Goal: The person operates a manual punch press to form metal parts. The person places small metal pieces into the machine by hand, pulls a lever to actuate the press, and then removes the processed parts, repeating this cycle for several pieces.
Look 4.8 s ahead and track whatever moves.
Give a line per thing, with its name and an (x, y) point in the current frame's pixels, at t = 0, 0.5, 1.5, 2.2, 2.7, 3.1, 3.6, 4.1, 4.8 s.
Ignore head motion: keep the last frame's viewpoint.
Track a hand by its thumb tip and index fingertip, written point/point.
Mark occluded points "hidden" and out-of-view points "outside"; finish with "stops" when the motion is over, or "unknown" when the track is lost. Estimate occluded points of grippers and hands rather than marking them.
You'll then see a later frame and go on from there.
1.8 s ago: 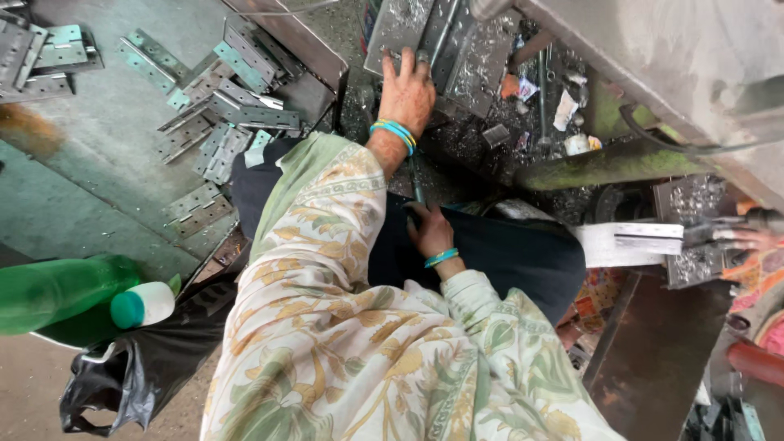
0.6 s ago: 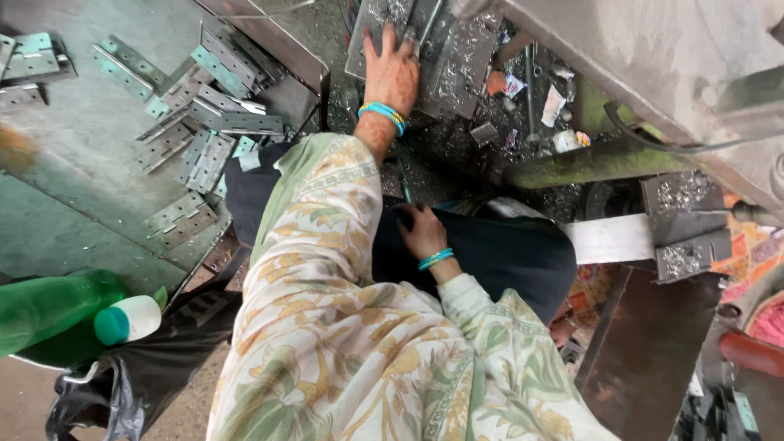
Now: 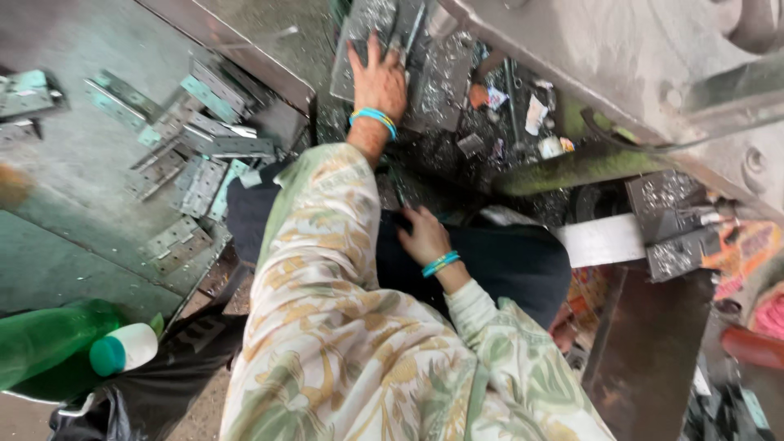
metal press lever with black grip: (399, 196) (396, 193) (397, 185) (406, 177) (414, 191) (414, 191) (405, 184) (398, 186) (393, 200)
steel hinge with holes: (414, 33) (410, 36) (405, 48) (405, 93) (444, 112) (406, 96) (400, 81) (400, 66) (398, 64)
left hand: (396, 74)/(394, 63) (401, 67)/(400, 41) (397, 94)/(389, 79) (390, 120)/(394, 102) (406, 106)/(416, 92) (390, 110)/(390, 89) (389, 113)/(389, 93) (391, 100)/(386, 87) (389, 103)/(383, 94)
right hand: (398, 227)/(399, 210) (396, 229)/(394, 214) (395, 220)/(400, 202) (399, 216)/(407, 181) (449, 130)/(461, 111) (408, 138)/(408, 102) (402, 221)/(412, 179) (399, 228)/(408, 189) (390, 230)/(400, 192)

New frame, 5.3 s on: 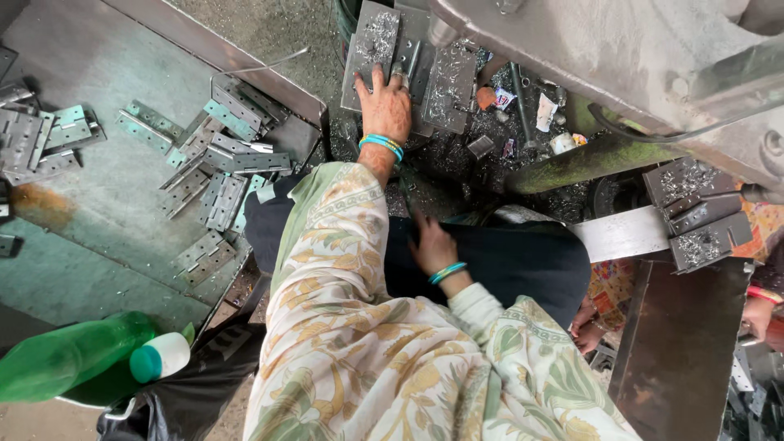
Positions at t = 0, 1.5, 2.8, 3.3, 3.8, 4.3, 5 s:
metal press lever with black grip: (412, 208) (411, 196) (407, 178) (414, 178) (417, 178) (417, 180) (412, 183)
steel hinge with holes: (413, 64) (418, 39) (418, 39) (418, 39) (418, 39) (418, 39) hidden
steel hinge with holes: hidden hidden hidden (243, 196) (308, 88) (412, 91) (407, 61)
left hand: (402, 95)/(401, 81) (379, 100)/(376, 77) (260, 218)/(247, 200) (238, 219)/(230, 201) (295, 105)/(288, 78) (406, 129)/(405, 111) (404, 105)/(397, 98)
right hand: (409, 235)/(416, 201) (412, 228)/(414, 211) (414, 213)/(412, 194) (417, 212)/(416, 195) (415, 214)/(416, 194) (418, 219)/(416, 193) (411, 217)/(418, 177)

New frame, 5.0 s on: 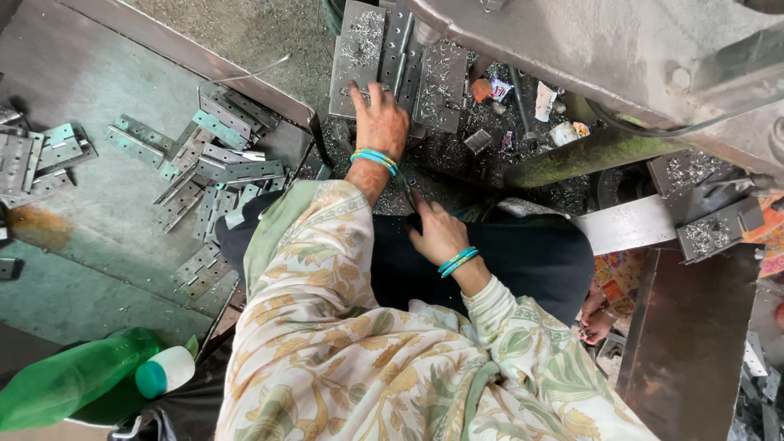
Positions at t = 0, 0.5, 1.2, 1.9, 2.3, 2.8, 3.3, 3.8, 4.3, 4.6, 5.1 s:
metal press lever with black grip: (409, 196) (410, 206) (412, 210) (414, 203) (409, 215) (408, 206) (411, 209) (409, 193) (411, 191) (409, 193) (420, 194)
steel hinge with holes: (399, 74) (402, 77) (409, 78) (410, 67) (409, 57) (408, 45) (410, 44) (408, 50) (399, 97) (398, 115) (445, 106)
left hand: (398, 118)/(391, 111) (402, 119)/(394, 114) (402, 120)/(396, 110) (398, 101)/(395, 92) (399, 92)/(395, 81) (401, 88)/(395, 78) (399, 88)/(398, 68) (399, 97)/(397, 79) (391, 131)/(386, 116) (394, 135)/(392, 121) (409, 100)/(404, 88)
right hand: (410, 231)/(415, 190) (409, 236)/(415, 199) (409, 242)/(418, 207) (413, 234)/(420, 197) (406, 244)/(413, 210) (408, 237)/(413, 202) (409, 244)/(415, 208) (413, 226)/(418, 191) (411, 220)/(417, 182) (409, 224)/(414, 189) (458, 123)/(469, 104)

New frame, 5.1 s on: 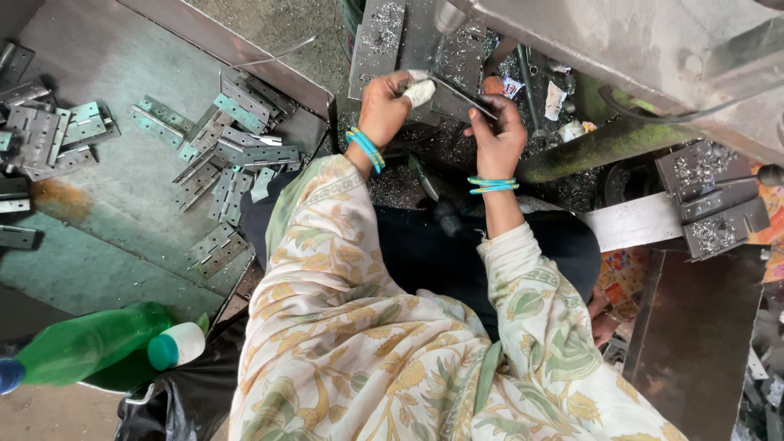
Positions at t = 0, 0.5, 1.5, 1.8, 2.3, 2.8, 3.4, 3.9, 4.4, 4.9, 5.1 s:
metal press lever with black grip: (428, 186) (428, 186) (417, 194) (420, 188) (417, 199) (412, 206) (415, 203) (412, 208) (407, 183) (393, 182) (395, 176)
steel hinge with holes: (456, 97) (410, 80) (414, 69) (417, 68) (419, 67) (418, 56) (424, 39) (427, 25) (416, 35) stops
left hand: (421, 89)/(416, 77) (407, 108)/(401, 89) (405, 103)/(404, 85) (407, 102)/(403, 91) (404, 107)/(402, 93) (409, 88)/(405, 76) (408, 79)/(406, 68) (410, 83)/(409, 64) (324, 130)/(321, 107) (217, 262)/(196, 244) (212, 258)/(203, 239)
right hand: (467, 114)/(479, 96) (419, 142)/(419, 113) (418, 224)/(425, 183) (421, 217)/(427, 174) (414, 229)/(424, 192) (408, 232)/(417, 198) (412, 231)/(421, 196) (411, 235)/(421, 199) (410, 207)/(413, 178) stops

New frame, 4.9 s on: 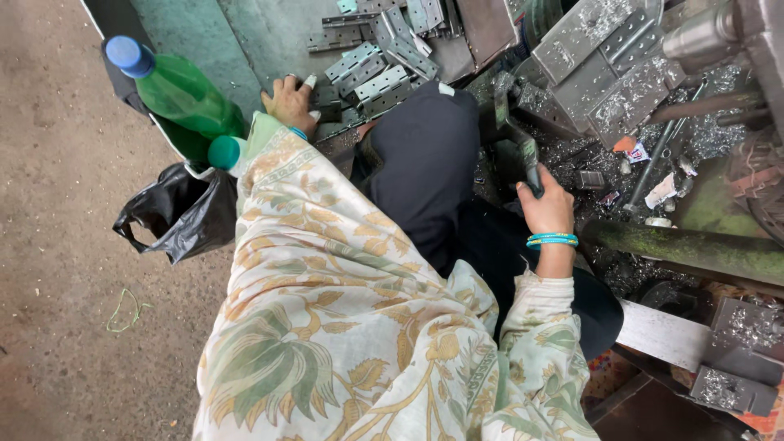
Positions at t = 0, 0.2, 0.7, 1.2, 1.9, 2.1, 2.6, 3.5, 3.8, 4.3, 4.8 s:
metal press lever with black grip: (528, 154) (535, 151) (544, 166) (544, 169) (538, 167) (531, 168) (536, 166) (508, 192) (533, 164) (523, 173) (538, 164)
steel hinge with holes: (321, 113) (327, 102) (449, 91) (614, 77) (620, 66) (621, 61) (626, 57) (632, 59) (640, 49) (637, 49) (590, 93)
left hand: (312, 112)/(308, 83) (310, 106)/(315, 84) (530, 39)/(566, 15) (574, 107)/(582, 90) (580, 97)/(579, 88) (577, 96)/(577, 87) (586, 91)/(587, 82) (596, 79)/(607, 65) (606, 80)/(611, 63) (600, 77)/(608, 58) (553, 119)/(567, 103)
right hand: (520, 182)/(540, 161) (524, 184)/(543, 162) (530, 190)/(551, 167) (527, 189)/(552, 164) (519, 191)/(549, 163) (511, 200)/(541, 170) (516, 197)/(543, 168) (488, 211)/(519, 185) (515, 198)/(541, 170) (503, 203)/(529, 175) (519, 189)/(541, 163)

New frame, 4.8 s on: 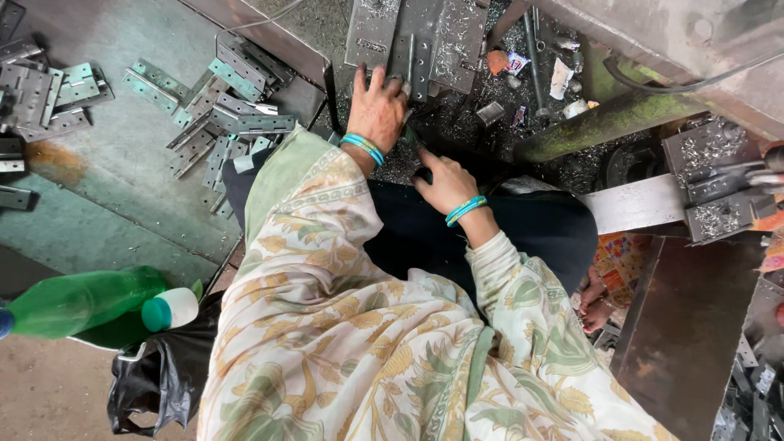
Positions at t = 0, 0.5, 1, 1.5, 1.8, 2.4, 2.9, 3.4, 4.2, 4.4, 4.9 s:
metal press lever with black grip: (416, 149) (426, 159) (426, 159) (426, 159) (413, 154) (416, 142) (418, 158) (413, 167) (414, 156) (409, 171) (401, 154)
steel hinge with holes: (410, 66) (408, 91) (444, 49) (404, 43) (400, 39) (400, 24) (403, 15) (404, 7) outside outside outside
left hand: (400, 105)/(402, 85) (397, 92)/(400, 73) (404, 52)/(408, 29) (404, 81)/(400, 57) (403, 73)/(400, 66) (406, 58)/(401, 51) (405, 62)/(402, 52) (402, 51)/(401, 39) (404, 44)/(401, 34) (404, 34)/(403, 16) (276, 86)/(262, 57)
right hand: (415, 181)/(418, 147) (438, 141)/(452, 104) (464, 83)/(477, 57) (417, 132)/(424, 96) (412, 185)/(419, 147) (415, 173)/(423, 137) (417, 192)/(422, 150) (415, 207)/(415, 184) (414, 187)/(416, 170) (406, 208)/(404, 186) (401, 187)/(404, 168)

